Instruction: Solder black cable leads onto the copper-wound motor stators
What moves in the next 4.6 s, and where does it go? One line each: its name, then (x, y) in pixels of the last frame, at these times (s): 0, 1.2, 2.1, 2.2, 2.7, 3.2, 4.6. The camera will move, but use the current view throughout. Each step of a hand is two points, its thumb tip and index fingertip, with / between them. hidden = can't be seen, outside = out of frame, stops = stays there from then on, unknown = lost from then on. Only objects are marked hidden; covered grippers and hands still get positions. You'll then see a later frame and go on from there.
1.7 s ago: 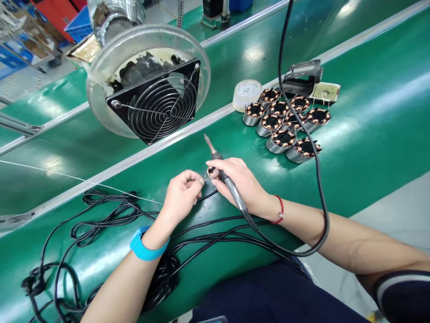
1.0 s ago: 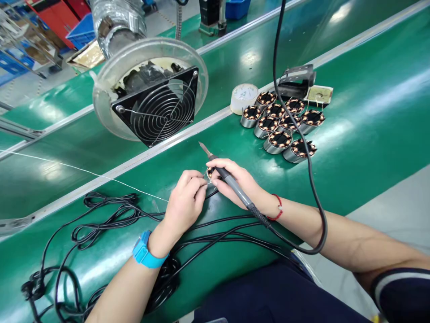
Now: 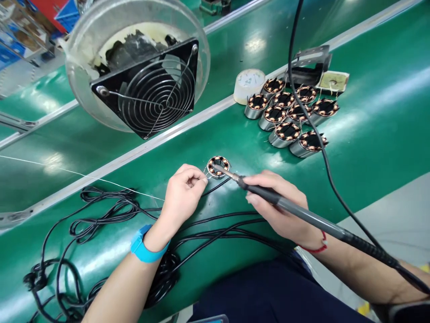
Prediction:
soldering iron: (289, 205) (279, 204) (223, 175) (224, 175) (227, 179) (230, 169) (258, 177)
copper-wound motor stator: (218, 167) (218, 167) (214, 171) (216, 172) (213, 176) (216, 172) (189, 160)
black power cable: (106, 214) (108, 213) (100, 217) (100, 217) (103, 214) (100, 217) (97, 224)
left hand: (205, 179)/(206, 185) (205, 178)/(206, 183) (203, 182)/(199, 184) (199, 179)/(195, 182) (208, 177)/(205, 182) (209, 171)/(211, 177) (192, 173)/(195, 172)
right hand: (246, 193)/(240, 183) (239, 192)/(230, 177) (217, 176)/(201, 163) (216, 177)/(202, 163) (216, 179)/(205, 166) (218, 165)/(210, 154) (222, 176)/(216, 177)

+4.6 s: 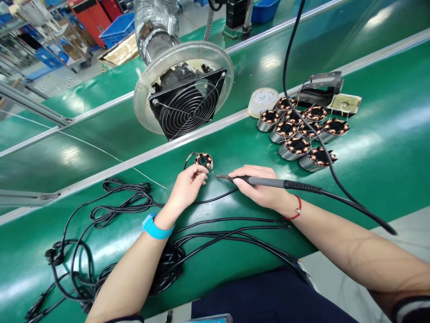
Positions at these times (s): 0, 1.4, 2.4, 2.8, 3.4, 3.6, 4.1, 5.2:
soldering iron: (267, 182) (299, 162) (235, 181) (235, 179) (234, 184) (239, 179) (242, 174) (271, 166)
copper-wound motor stator: (204, 162) (201, 150) stops
copper-wound motor stator: (294, 148) (293, 148) (226, 181) (225, 180) (224, 183) (228, 175) (230, 172) (231, 169)
left hand: (205, 174)/(208, 174) (209, 174)/(214, 173) (216, 178)/(218, 183) (216, 171)/(213, 175) (216, 175)/(214, 181) (216, 175)/(216, 175) (224, 182)/(218, 187) (222, 188)/(214, 190)
right hand: (234, 179)/(228, 179) (297, 156)/(287, 152) (227, 189)/(219, 174) (226, 190)/(218, 174) (226, 192)/(219, 178) (228, 186)/(224, 170) (228, 182)/(226, 167) (249, 167)/(249, 152)

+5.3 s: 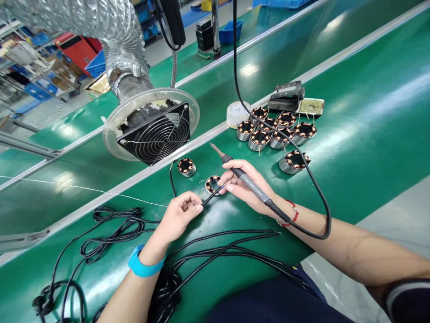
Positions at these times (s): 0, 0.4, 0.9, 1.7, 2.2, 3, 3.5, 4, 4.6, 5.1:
soldering iron: (245, 180) (236, 189) (236, 198) (237, 190) (253, 204) (251, 202) (241, 199) (221, 192) (217, 195) (221, 194)
copper-wound motor stator: (214, 185) (214, 185) (214, 185) (207, 186) (205, 186) (205, 186) (205, 186) (207, 187) stops
left hand: (207, 206)/(200, 207) (206, 197)/(214, 210) (216, 207)/(218, 218) (195, 191)/(195, 195) (195, 188)/(195, 192) (196, 187)/(195, 192) (196, 187)/(195, 191) (195, 187)/(194, 191) (194, 191)/(193, 193) (196, 193)/(197, 194)
right hand: (225, 186)/(224, 168) (218, 198)/(215, 178) (216, 205)/(212, 188) (218, 185)/(209, 173) (222, 198)/(223, 195) (223, 197)/(222, 193) (217, 195)/(209, 182) (209, 192)/(201, 179) (203, 190)/(194, 181) (205, 190)/(197, 177)

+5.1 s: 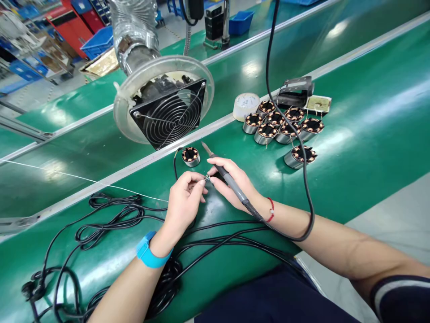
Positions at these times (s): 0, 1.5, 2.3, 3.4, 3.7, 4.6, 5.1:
soldering iron: (230, 181) (275, 206) (272, 204) (237, 186) (232, 184) stops
black power cable: (126, 203) (137, 198) (138, 197) (135, 199) (136, 198) (131, 201) (131, 200)
left hand: (204, 180)/(205, 181) (208, 184)/(206, 190) (208, 184)/(206, 190) (207, 184)/(205, 188) (208, 183)/(206, 187) (207, 188)/(211, 186) (205, 188)/(207, 189)
right hand: (213, 177)/(206, 163) (240, 199)/(235, 194) (239, 198)/(233, 193) (219, 179)/(207, 167) stops

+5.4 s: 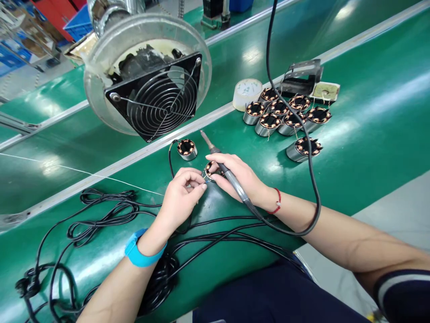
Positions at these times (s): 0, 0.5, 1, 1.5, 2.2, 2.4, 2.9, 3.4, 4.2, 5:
soldering iron: (230, 177) (254, 189) (288, 205) (290, 205) (287, 203) (274, 199) (240, 181) (229, 178) (228, 181) (238, 172)
copper-wound motor stator: (212, 170) (215, 171) (216, 170) (216, 170) (216, 170) (216, 170) (215, 172) (213, 171) (217, 176) (199, 171)
black power cable: (120, 197) (123, 195) (129, 194) (130, 193) (130, 194) (130, 194) (125, 196) (121, 197) (126, 196) (118, 200)
left hand: (207, 185)/(205, 185) (210, 185)/(205, 188) (211, 183)/(205, 187) (211, 183)/(206, 188) (211, 183)/(206, 187) (211, 183)/(205, 188) (210, 183)/(205, 187) (213, 186)/(206, 184) (211, 175)/(205, 182) (181, 163)/(183, 161)
right hand: (215, 174)/(206, 159) (226, 182)/(213, 169) (250, 196)/(244, 189) (250, 197)/(244, 192) (248, 195)/(243, 187) (240, 191)/(234, 180) (219, 176)/(207, 164) (216, 179)/(204, 164) (216, 182)/(204, 167) (225, 171)/(215, 155)

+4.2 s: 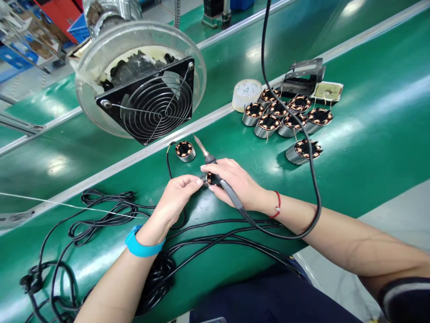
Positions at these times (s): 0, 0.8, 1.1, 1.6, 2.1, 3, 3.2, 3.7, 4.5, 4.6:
soldering iron: (224, 184) (233, 176) (237, 175) (244, 174) (239, 173) (237, 177) (234, 177) (233, 176) (234, 180) (235, 179)
copper-wound motor stator: (185, 152) (185, 152) (186, 150) hidden hidden (61, 112) stops
copper-wound motor stator: (213, 179) (195, 175) (188, 171) hidden hidden (79, 120) stops
black power cable: (104, 219) (97, 224) (88, 228) (96, 209) (119, 204) (90, 216) (90, 216) (41, 155) (28, 167) (28, 167)
black power cable: (121, 199) (115, 202) (110, 204) (140, 190) (121, 189) (101, 193) (101, 193) (64, 151) (11, 151) (11, 151)
thin silver solder wire: (77, 206) (77, 206) (77, 206) (77, 206) (77, 206) (35, 222) outside outside hidden hidden
left hand: (207, 178)/(202, 185) (178, 165)/(180, 163) (193, 168)/(187, 150) (151, 136)/(149, 131) (114, 132)/(102, 124) (16, 220)/(21, 211) (81, 231)/(98, 192) (26, 162)/(19, 156) outside outside
right hand: (212, 185)/(200, 170) (221, 174)/(211, 159) (224, 175)/(214, 160) (230, 171)/(218, 158) (227, 170)/(215, 160) (219, 174)/(212, 161) (216, 175)/(211, 163) stops

